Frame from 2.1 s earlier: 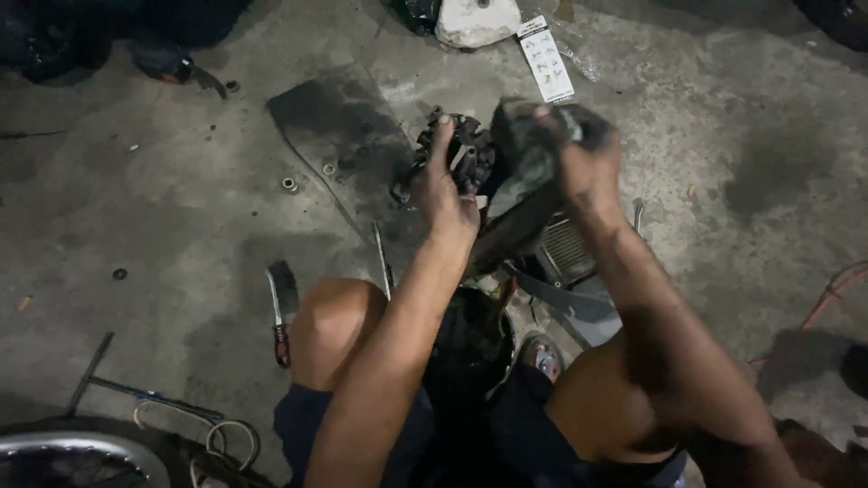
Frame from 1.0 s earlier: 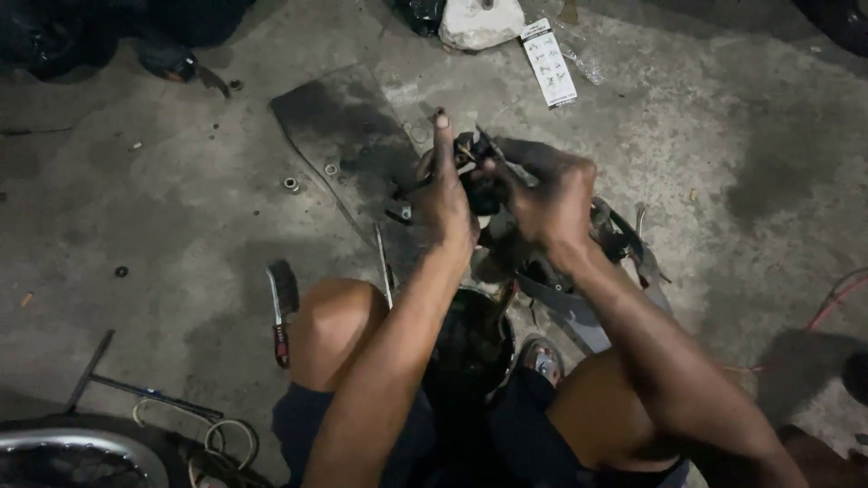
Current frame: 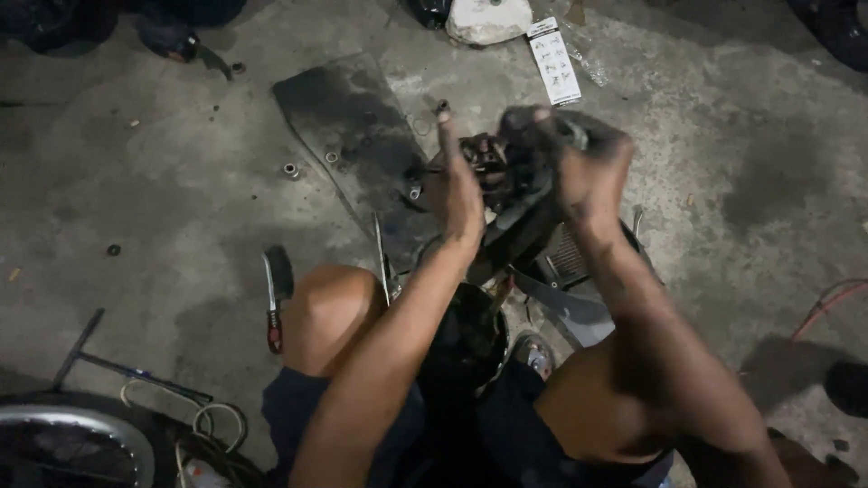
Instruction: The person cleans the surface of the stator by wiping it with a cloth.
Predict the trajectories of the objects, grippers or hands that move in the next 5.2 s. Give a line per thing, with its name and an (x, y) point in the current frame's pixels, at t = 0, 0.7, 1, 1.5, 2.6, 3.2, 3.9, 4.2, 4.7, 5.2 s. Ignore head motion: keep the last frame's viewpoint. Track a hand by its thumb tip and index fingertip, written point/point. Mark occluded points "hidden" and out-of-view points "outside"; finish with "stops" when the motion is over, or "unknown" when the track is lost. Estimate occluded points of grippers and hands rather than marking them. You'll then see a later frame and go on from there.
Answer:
round stator with copper coils: (481, 171) (493, 189) (501, 177) (500, 148) (486, 146) (484, 144) (480, 146) (478, 138) (478, 143) (478, 152)
dark greasy cloth: (526, 183) (522, 209) (551, 169) (567, 178) (535, 208) (543, 196) (527, 206) (531, 199) (559, 185) (513, 235)
left hand: (445, 122)/(465, 169) (459, 114)/(481, 185) (444, 122)/(458, 141) (482, 110)/(485, 122) (482, 118)/(444, 149) (474, 123)/(450, 162) (488, 114)/(457, 137) (476, 105)/(442, 139) (476, 107)/(453, 144) (493, 116)/(462, 139)
right hand: (521, 119)/(534, 116) (489, 148)/(501, 140) (556, 102)/(589, 92) (573, 132)/(574, 123) (525, 158)/(531, 141) (533, 148)/(535, 131) (527, 159)/(527, 157) (524, 159)/(523, 148) (564, 125)/(570, 124) (512, 146)/(521, 157)

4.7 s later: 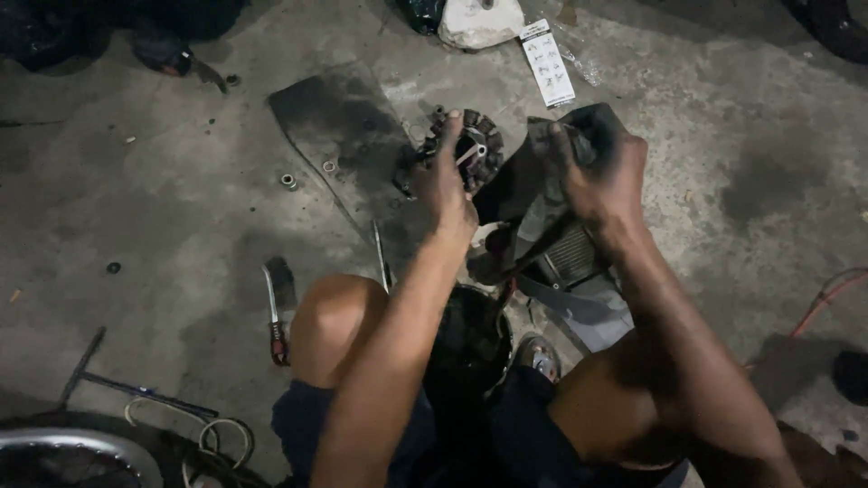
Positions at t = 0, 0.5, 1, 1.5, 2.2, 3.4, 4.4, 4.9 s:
round stator with copper coils: (464, 148) (465, 156) (442, 146) (439, 145) (480, 162) (469, 167) (486, 167) (510, 177)
dark greasy cloth: (545, 187) (501, 237) (510, 208) (502, 206) (532, 162) (493, 172) (506, 174) (529, 159)
left hand: (459, 113)/(440, 149) (477, 121)/(449, 144) (428, 114)/(428, 150) (425, 107)/(431, 137) (457, 109)/(470, 121) (453, 99)/(464, 125) (478, 115)/(476, 136) (495, 111)/(497, 119)
right hand: (547, 128)/(553, 126) (496, 150)/(507, 161) (498, 161)/(505, 159) (491, 146)/(516, 140) (576, 95)/(564, 108) (495, 127)/(492, 122) (503, 129)/(498, 125) (536, 122)/(531, 117)

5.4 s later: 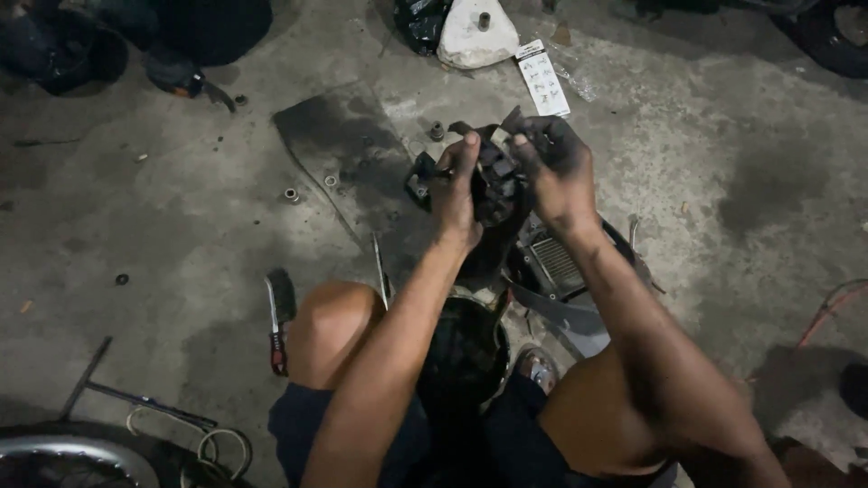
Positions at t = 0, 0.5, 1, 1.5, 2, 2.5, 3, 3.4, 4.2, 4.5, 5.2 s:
round stator with copper coils: (495, 183) (498, 188) (498, 187) (472, 171) (458, 154) (462, 147) (455, 147) (455, 155) (460, 153) (456, 151) (447, 154)
dark greasy cloth: (523, 169) (519, 184) (519, 188) (540, 188) (509, 217) (513, 206) (525, 200) (499, 202) (519, 196) (520, 193) (491, 188)
left hand: (476, 135)/(478, 149) (467, 141)/(477, 153) (473, 135)/(482, 155) (415, 138)/(427, 134) (392, 128)/(423, 139) (390, 127)/(430, 118) (388, 123)/(440, 113) (408, 134)/(449, 132) (392, 131)/(445, 104) (399, 124)/(437, 109) (403, 118)/(419, 152)
right hand: (514, 132)/(518, 128) (500, 140)/(520, 140) (502, 141)/(514, 150) (544, 107)/(543, 119) (478, 155)/(495, 162) (501, 148)/(506, 160) (532, 139)/(537, 132) (505, 157)/(507, 135) (532, 136)/(551, 114) (496, 164)/(508, 156) (474, 174)/(485, 165)

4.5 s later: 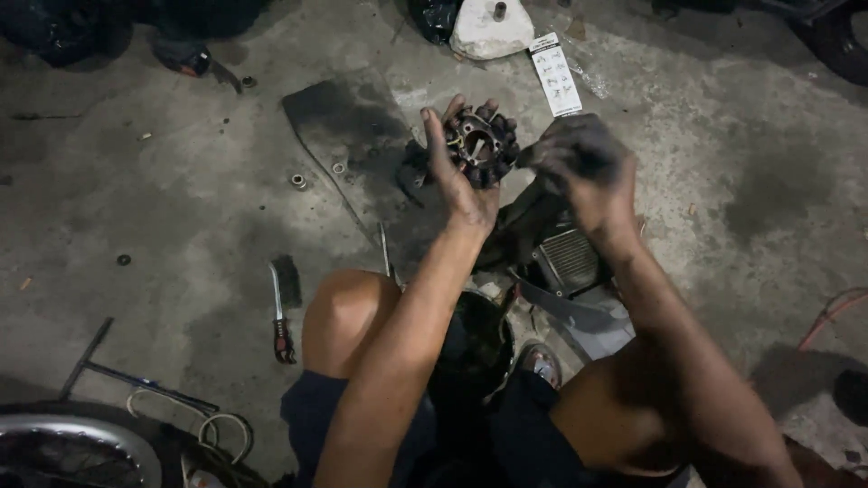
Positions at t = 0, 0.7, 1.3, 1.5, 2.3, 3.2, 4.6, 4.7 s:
round stator with copper coils: (479, 144) (470, 147) (456, 146) (463, 147) (474, 144) (494, 168) (482, 151) (484, 151)
dark greasy cloth: (545, 190) (513, 183) (518, 199) (516, 202) (534, 220) (533, 227) (555, 181) (571, 180)
left hand: (423, 114)/(461, 100) (431, 107)/(438, 143) (404, 119)/(439, 120) (413, 104)/(446, 119) (414, 100)/(461, 119) (479, 119)/(485, 165) (452, 123)/(464, 163) (457, 120)/(468, 155)
right hand: (522, 159)/(535, 152) (496, 169)/(508, 160) (515, 146)/(526, 145) (497, 158)/(511, 149) (504, 179)/(517, 141) (510, 178)/(517, 146) (565, 124)/(570, 116) (598, 109)/(597, 108)

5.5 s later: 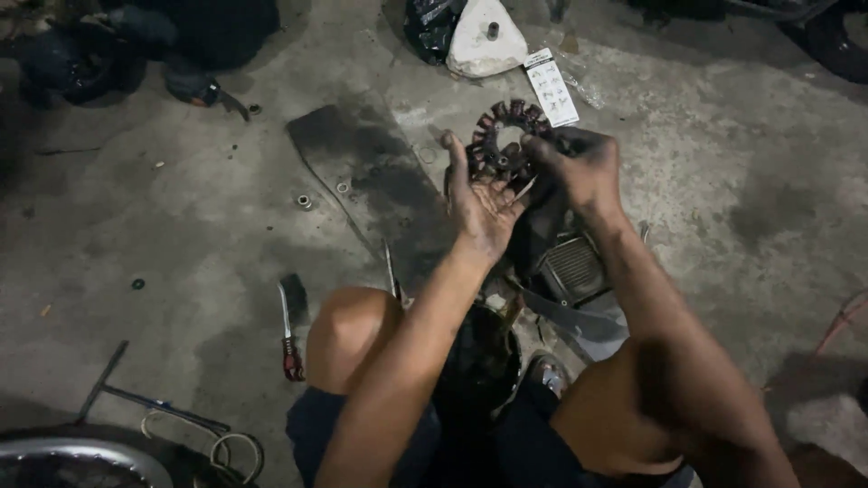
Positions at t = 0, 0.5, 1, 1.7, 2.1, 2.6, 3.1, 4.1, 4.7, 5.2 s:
round stator with copper coils: (510, 141) (493, 167) (492, 169) (497, 199) (496, 198) (500, 199) (507, 188) (489, 176) (492, 177) (483, 172)
dark greasy cloth: (545, 206) (533, 231) (555, 205) (526, 200) (526, 193) (532, 199) (560, 182) (534, 215) (521, 205) (556, 215)
left hand: (445, 119)/(507, 146) (416, 140)/(482, 132) (419, 143)/(488, 128) (463, 144)/(490, 169) (458, 164)/(487, 185) (462, 145)/(481, 175) (439, 150)/(499, 167) (429, 142)/(473, 159) (434, 132)/(466, 156) (425, 146)/(461, 154)
right hand: (520, 142)/(535, 145) (514, 152)/(518, 160) (583, 144)/(573, 136) (497, 169)/(511, 159) (496, 167)/(516, 155) (513, 181)/(522, 168) (563, 139)/(577, 126) (518, 166)/(536, 154) (510, 186)/(518, 173) (555, 154)/(571, 152)

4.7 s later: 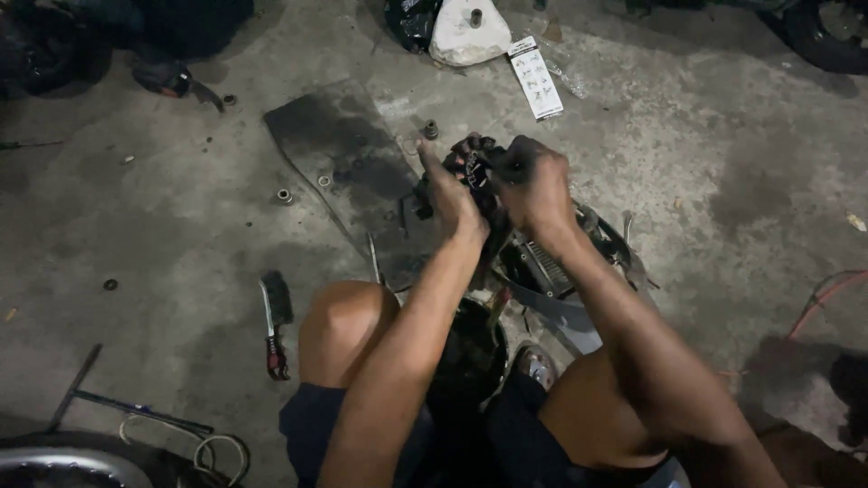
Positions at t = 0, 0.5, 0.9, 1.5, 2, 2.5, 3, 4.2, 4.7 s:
round stator with copper coils: (475, 168) (465, 163) (471, 163) (470, 163) (464, 163) (470, 164) (465, 159) (457, 152) (458, 151)
dark greasy cloth: (505, 197) (540, 206) (517, 200) (500, 220) (502, 200) (494, 218) (479, 221) (534, 165) (533, 167)
left hand: (414, 122)/(448, 147) (406, 137)/(444, 145) (406, 125)/(454, 134) (409, 138)/(438, 145) (412, 122)/(441, 130) (438, 131)/(481, 138) (408, 100)/(426, 130) (392, 136)/(399, 129) (387, 134)/(437, 114)
right hand: (493, 177)/(501, 164) (537, 144)/(554, 142) (499, 157)/(507, 164) (481, 159)/(482, 166) (495, 154)/(493, 156) (502, 161)/(499, 141) (470, 176)/(472, 159) (592, 111)/(588, 95) (592, 114)/(588, 100)

